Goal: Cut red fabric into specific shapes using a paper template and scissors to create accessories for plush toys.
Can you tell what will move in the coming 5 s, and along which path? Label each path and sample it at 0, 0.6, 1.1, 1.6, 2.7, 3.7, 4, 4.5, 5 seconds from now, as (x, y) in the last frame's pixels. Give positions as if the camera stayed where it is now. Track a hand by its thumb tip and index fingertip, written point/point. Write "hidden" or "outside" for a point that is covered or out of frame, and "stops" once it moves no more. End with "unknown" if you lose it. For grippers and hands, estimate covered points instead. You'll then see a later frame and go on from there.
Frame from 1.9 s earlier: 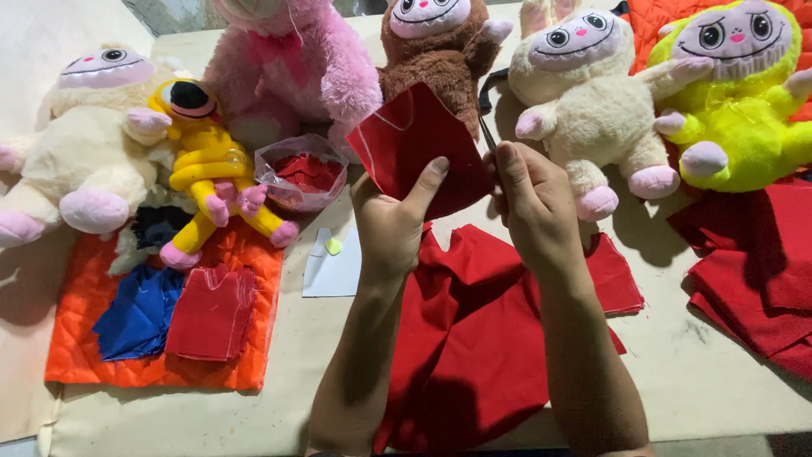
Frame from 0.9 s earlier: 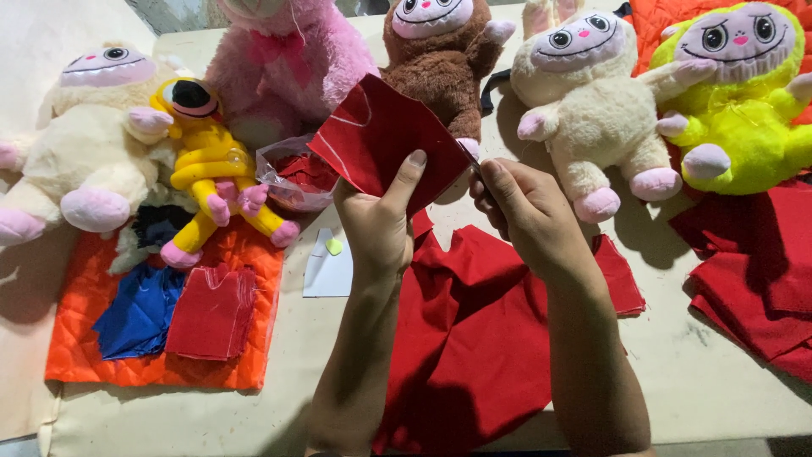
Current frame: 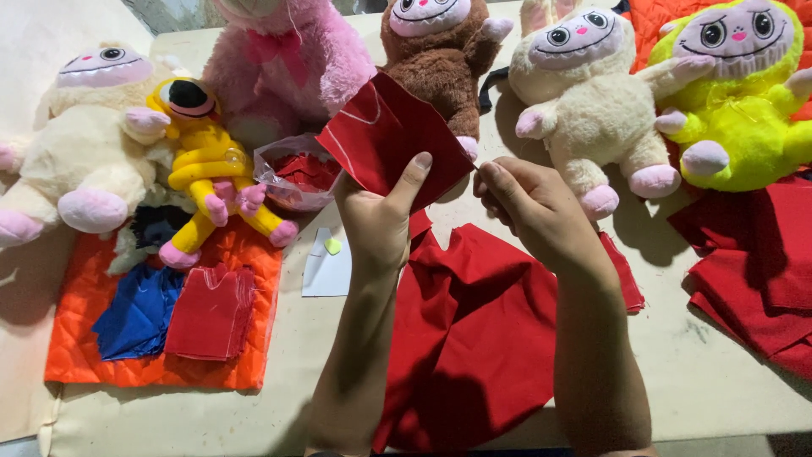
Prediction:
small chalk-marked red fabric piece: (393, 140) (382, 139) (408, 146) (510, 241) (441, 187) (442, 188) (441, 189) (453, 224) (453, 233)
small scissors: (480, 170) (474, 163) (503, 143) (531, 160) (508, 151) (516, 153) (495, 154) (499, 158) (473, 192)
left hand: (429, 158)/(392, 129) (421, 154)/(381, 126) (420, 140)/(399, 122) (462, 180)/(497, 201) (457, 173)/(447, 167) (456, 167)/(444, 174) (463, 174)/(448, 168) (460, 185)/(461, 181) (469, 202)/(472, 196)
right hand: (486, 160)/(483, 201) (484, 155)/(475, 196) (470, 168)/(477, 160) (517, 184)/(522, 190) (488, 176)/(493, 187) (546, 126)/(483, 151) (512, 139)/(473, 163) (506, 167)/(492, 180) (488, 185)/(483, 202)

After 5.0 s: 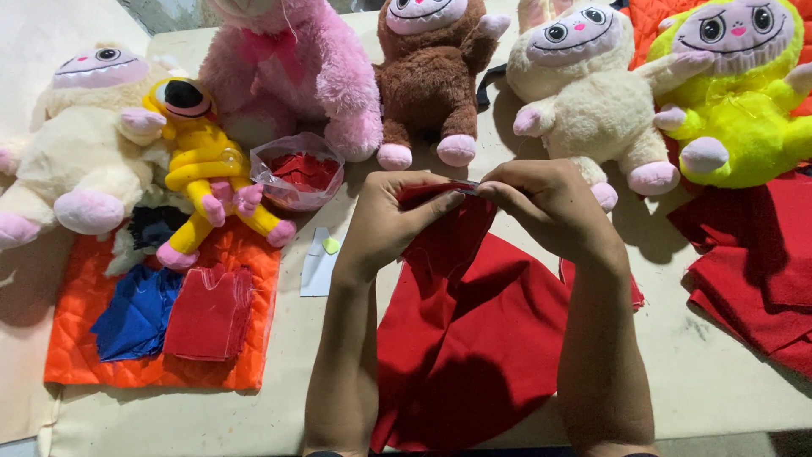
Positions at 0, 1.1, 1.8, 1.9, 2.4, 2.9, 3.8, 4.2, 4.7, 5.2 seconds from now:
small chalk-marked red fabric piece: (450, 228) (449, 231) (449, 228) (450, 226) (448, 224) (449, 226) (447, 220) (431, 170) (433, 173) (468, 165)
small scissors: (469, 188) (465, 190) (471, 189) (473, 186) (472, 184) (467, 185) (513, 151) (501, 162) (506, 143) (519, 129)
left hand: (466, 198)/(469, 191) (459, 205)/(467, 194) (461, 196)/(468, 190) (461, 195)/(467, 186) (458, 192)/(464, 180) (464, 195)/(470, 183) (452, 180)/(460, 169) (381, 135)/(408, 138) (461, 174)/(455, 156) (475, 171)/(472, 130)
right hand: (484, 180)/(480, 198) (481, 182)/(482, 200) (485, 181)/(493, 208) (490, 178)/(499, 207) (488, 177)/(491, 205) (483, 177)/(484, 202) (534, 128)/(501, 175) (477, 187)/(481, 178) (476, 156)/(483, 162) (489, 144)/(491, 152)

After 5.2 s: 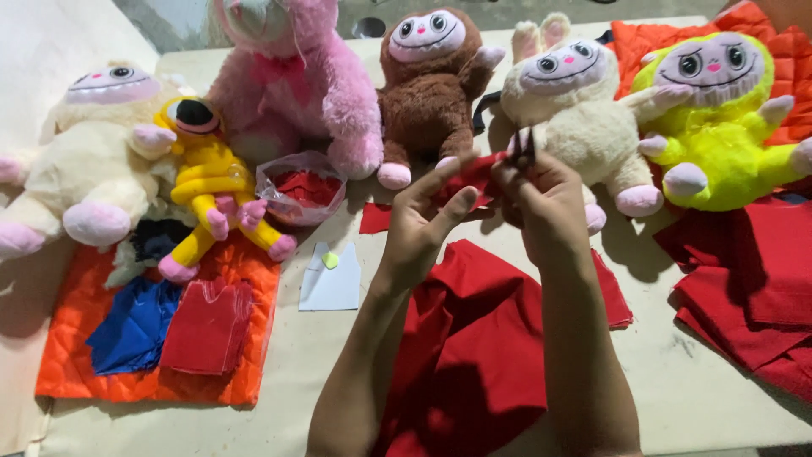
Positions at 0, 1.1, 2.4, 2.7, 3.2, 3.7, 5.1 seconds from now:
small chalk-marked red fabric piece: (472, 182) (422, 161) (432, 162) (424, 143) (427, 140) (429, 146) (450, 143)
small scissors: (521, 150) (471, 175) (479, 173) (477, 170) (476, 165) (481, 161) (503, 155)
left hand: (479, 188)/(477, 149) (455, 169)/(424, 133) (470, 175)/(429, 132) (464, 173)/(416, 123) (470, 178)/(424, 123) (461, 170)/(431, 126) (484, 187)/(444, 128)
right hand: (492, 163)/(494, 170) (482, 162)/(462, 195) (485, 164)/(464, 197) (484, 166)/(465, 199) (487, 162)/(469, 197) (490, 159)/(473, 196) (511, 160)/(483, 189)

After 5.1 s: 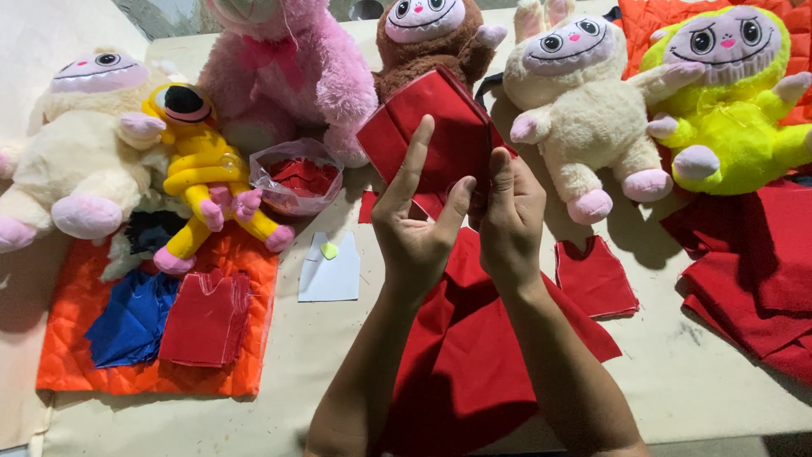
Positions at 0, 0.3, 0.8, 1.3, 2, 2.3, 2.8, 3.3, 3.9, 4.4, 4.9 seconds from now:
small chalk-marked red fabric piece: (431, 137) (434, 136) (427, 137) (403, 135) (445, 223) (454, 236) (440, 222) (429, 220) stops
small scissors: (490, 147) (496, 146) (487, 150) (491, 162) (492, 181) (494, 180) (507, 188) (484, 201) (476, 192) (473, 193) (470, 187)
left hand: (469, 182)/(424, 122) (475, 184)/(433, 121) (466, 184)/(425, 118) (440, 180)/(399, 109) (462, 220)/(458, 159) (456, 218)/(467, 184) (441, 203)/(445, 170) (444, 208)/(443, 165) (443, 209)/(440, 163) (442, 207)/(439, 161) (448, 212)/(446, 164)
right hand: (498, 152)/(471, 183) (504, 149)/(478, 177) (503, 149)/(477, 187) (505, 157)/(485, 190) (464, 210)/(466, 199) (460, 207)/(464, 197) (520, 167)/(494, 201) (501, 192)/(497, 231) (489, 192)/(484, 224) (482, 191)/(478, 219) (479, 187)/(473, 212)

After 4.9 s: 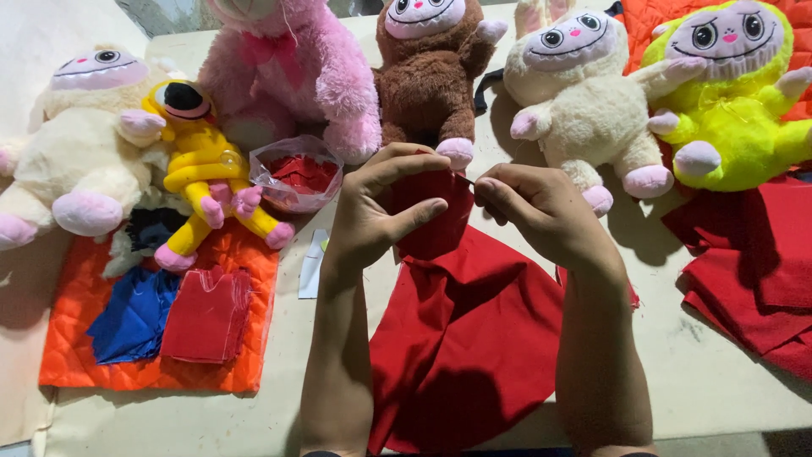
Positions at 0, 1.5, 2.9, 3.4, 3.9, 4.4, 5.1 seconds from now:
small chalk-marked red fabric piece: (431, 216) (441, 217) (443, 221) (447, 221) (445, 226) (448, 234) (447, 236)
left hand: (448, 206)/(446, 158) (459, 215)/(462, 164) (466, 229)/(461, 150) (463, 187)/(466, 180) (462, 186)/(468, 178) (467, 195)/(476, 192) (465, 199)/(478, 196)
right hand: (480, 181)/(473, 206) (486, 184)/(475, 205) (484, 180)/(478, 210) (481, 169)/(475, 201) (479, 171)/(472, 200) (484, 176)/(484, 217) (486, 177)/(490, 220)

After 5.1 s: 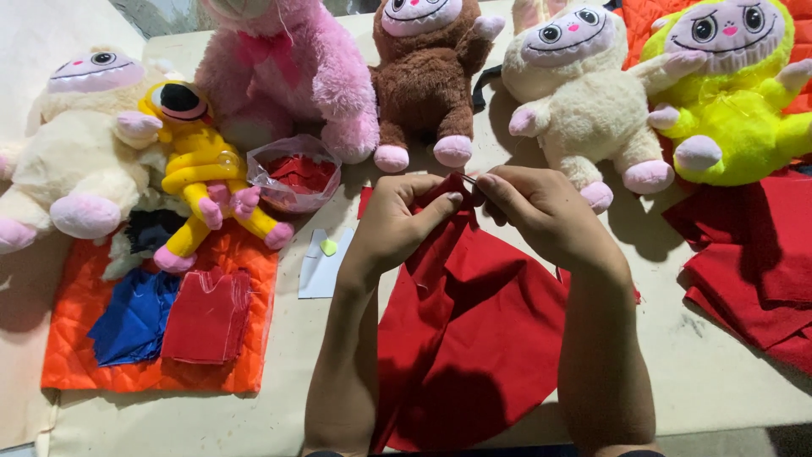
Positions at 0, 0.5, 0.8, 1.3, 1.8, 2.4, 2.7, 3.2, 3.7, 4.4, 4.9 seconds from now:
small chalk-marked red fabric piece: (438, 231) (439, 233) (438, 232) (403, 227) (410, 230) (414, 272) (415, 256) stops
small scissors: (471, 180) (464, 179) (471, 171) (487, 169) (469, 192) (485, 167) (486, 163) (482, 165) (483, 161) (444, 176) (462, 210)
thin red fabric scrap: hidden hidden hidden hidden (482, 225) (482, 205) (488, 200) (484, 201) (476, 195) (429, 198) hidden
left hand: (460, 196)/(474, 192) (466, 196)/(482, 196) (457, 196)/(470, 200) (411, 197)/(422, 204) (423, 191)/(431, 199) (450, 255)/(451, 252) (422, 198)/(427, 196) (375, 195)/(371, 187) (375, 165)/(378, 167) (427, 202)/(422, 190) (330, 170)/(319, 145)
right hand: (481, 173)/(487, 216) (472, 176)/(473, 203) (475, 168)/(474, 198) (472, 180)/(474, 179) (454, 208)/(448, 208) (481, 183)/(467, 171) (474, 181)/(466, 174) (471, 181)/(461, 174) (471, 178)/(461, 169) (437, 176)/(427, 159) (449, 219)/(450, 209)

